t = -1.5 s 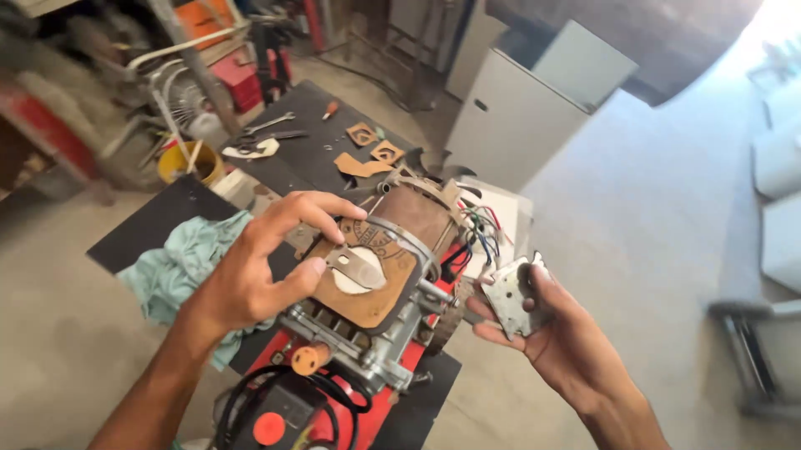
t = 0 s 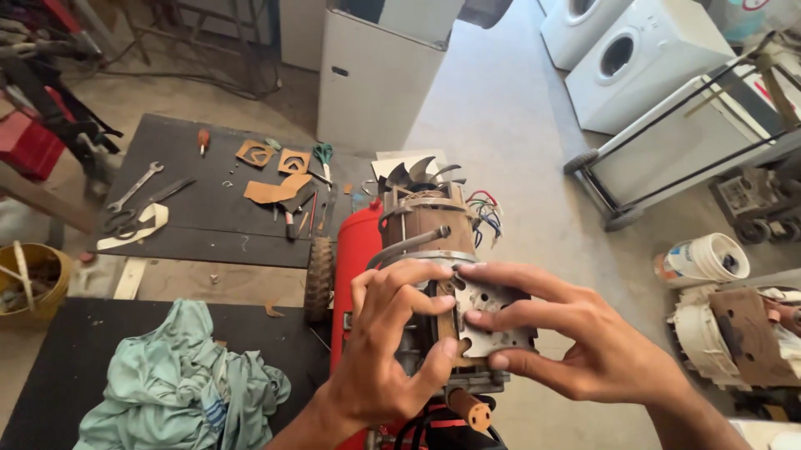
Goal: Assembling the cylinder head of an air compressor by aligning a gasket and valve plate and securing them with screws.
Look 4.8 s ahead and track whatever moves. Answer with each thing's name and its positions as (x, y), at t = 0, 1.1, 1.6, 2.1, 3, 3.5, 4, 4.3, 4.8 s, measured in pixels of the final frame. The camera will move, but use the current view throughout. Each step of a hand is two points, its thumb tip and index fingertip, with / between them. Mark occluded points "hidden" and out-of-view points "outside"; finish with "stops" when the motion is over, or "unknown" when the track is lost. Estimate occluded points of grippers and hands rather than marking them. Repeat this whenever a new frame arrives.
left hand: (448, 346)/(444, 316) (445, 346)/(438, 289) (464, 363)/(455, 302) (482, 353)/(501, 323) (493, 359)/(501, 333) (499, 359)/(499, 334) (499, 379)/(500, 338) (498, 364)/(504, 337) (510, 357)/(508, 341)
right hand: (496, 363)/(467, 320) (481, 362)/(454, 327) (488, 354)/(477, 304) (492, 356)/(510, 288) (510, 372)/(498, 348) (511, 361)/(510, 342) (499, 388)/(511, 350) (512, 364)/(507, 348) (573, 376)/(549, 328)

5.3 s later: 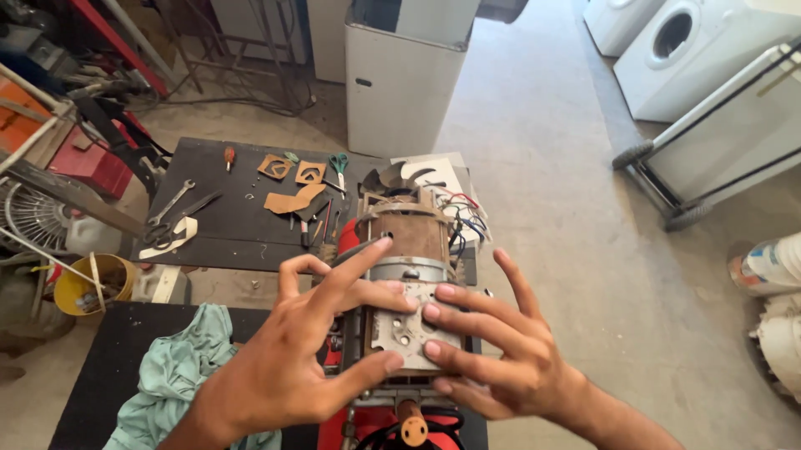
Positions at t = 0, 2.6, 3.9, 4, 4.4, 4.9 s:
square metal valve plate: (413, 328) (418, 371) (458, 337) (446, 338) (442, 337) (435, 319)
left hand: (400, 363)/(389, 246) (335, 344)/(330, 346) (476, 359)/(463, 298) (497, 367)/(449, 302) (493, 348)/(452, 311) (482, 335)/(464, 317)
right hand: (438, 387)/(428, 350) (484, 333)/(466, 355) (689, 437)/(609, 369) (720, 418)/(645, 359) (741, 361)/(664, 330) (636, 224)/(582, 227)

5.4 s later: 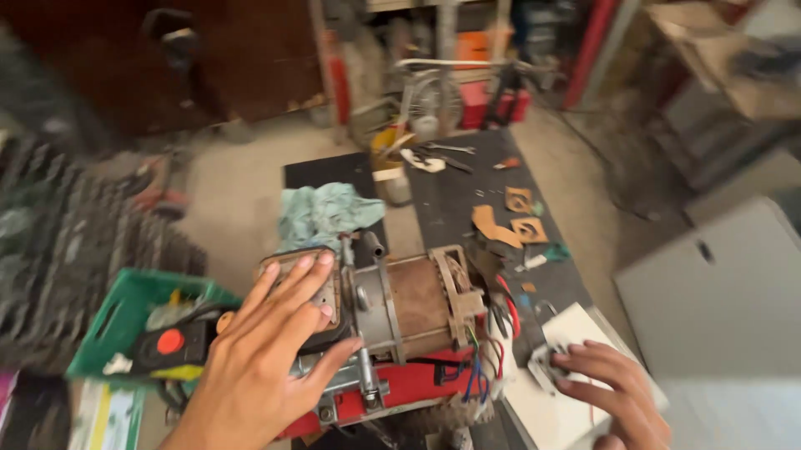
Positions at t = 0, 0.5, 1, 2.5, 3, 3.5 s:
left hand: (355, 347)/(325, 331) (375, 310)/(335, 267) (347, 330)/(319, 273) unknown
right hand: (612, 443)/(562, 384) (618, 364)/(572, 321) (423, 288)/(411, 283) (581, 283)/(581, 283) (570, 288)/(568, 286) (564, 314)/(563, 313)

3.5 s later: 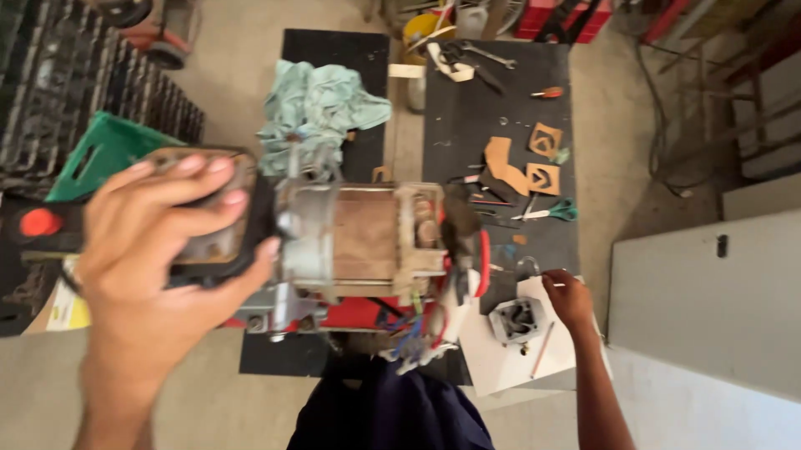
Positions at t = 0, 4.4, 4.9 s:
right hand: (544, 279)/(544, 277) (331, 90)/(332, 78) (323, 137)/(320, 123)

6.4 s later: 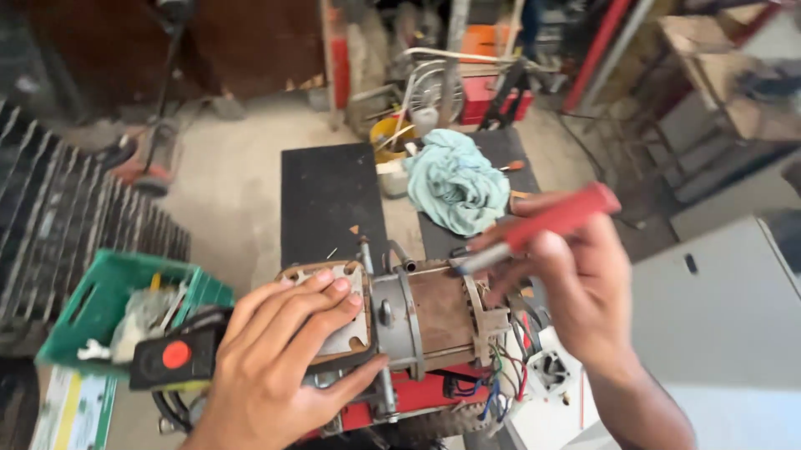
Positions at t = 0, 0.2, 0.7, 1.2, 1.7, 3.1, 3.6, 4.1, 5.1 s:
red-handled craft knife: (538, 228) (442, 199) (380, 198) (358, 206) (356, 203) (362, 217) (387, 191) (387, 214) (377, 224)
left hand: (390, 356)/(357, 304) (379, 352)/(350, 295) (376, 353)/(350, 306) (382, 338)/(350, 302) (379, 341)/(350, 305) (378, 346)/(349, 306) stops
right hand: (540, 232)/(525, 210) (421, 226)/(421, 187) (361, 236)/(353, 191) (362, 243)/(356, 186) (355, 242)/(359, 185) (362, 252)/(361, 203) (365, 237)/(372, 192) (370, 244)/(376, 211) (366, 256)/(372, 212)

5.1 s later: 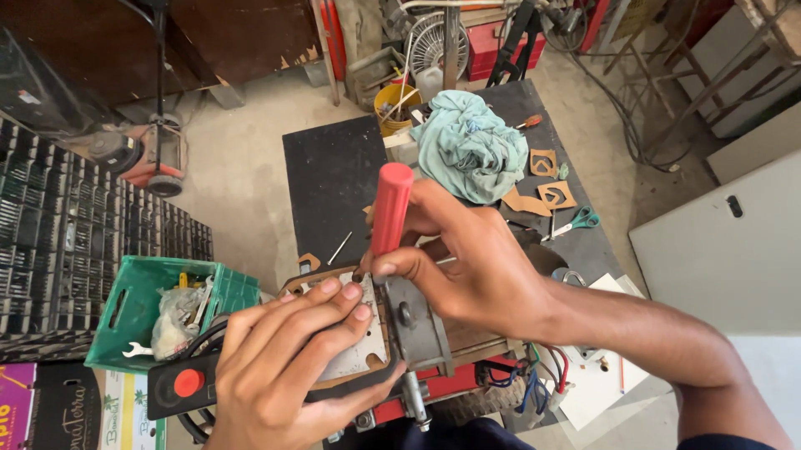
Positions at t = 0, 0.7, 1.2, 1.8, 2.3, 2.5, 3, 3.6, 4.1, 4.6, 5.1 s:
red-handled craft knife: (389, 220) (390, 219) (388, 228) (387, 230) (390, 240) (384, 252) (386, 249) (386, 257) (391, 252) (390, 259) (394, 241)
right hand: (381, 257)/(382, 206) (380, 256)/(378, 199) (378, 263)/(377, 219) (381, 263)/(373, 210) (384, 267)/(382, 233) (386, 267)/(378, 236) (388, 275)/(381, 245) (387, 278)/(381, 247) (392, 277)/(380, 243) (395, 280)/(380, 247) (386, 276)/(382, 243)

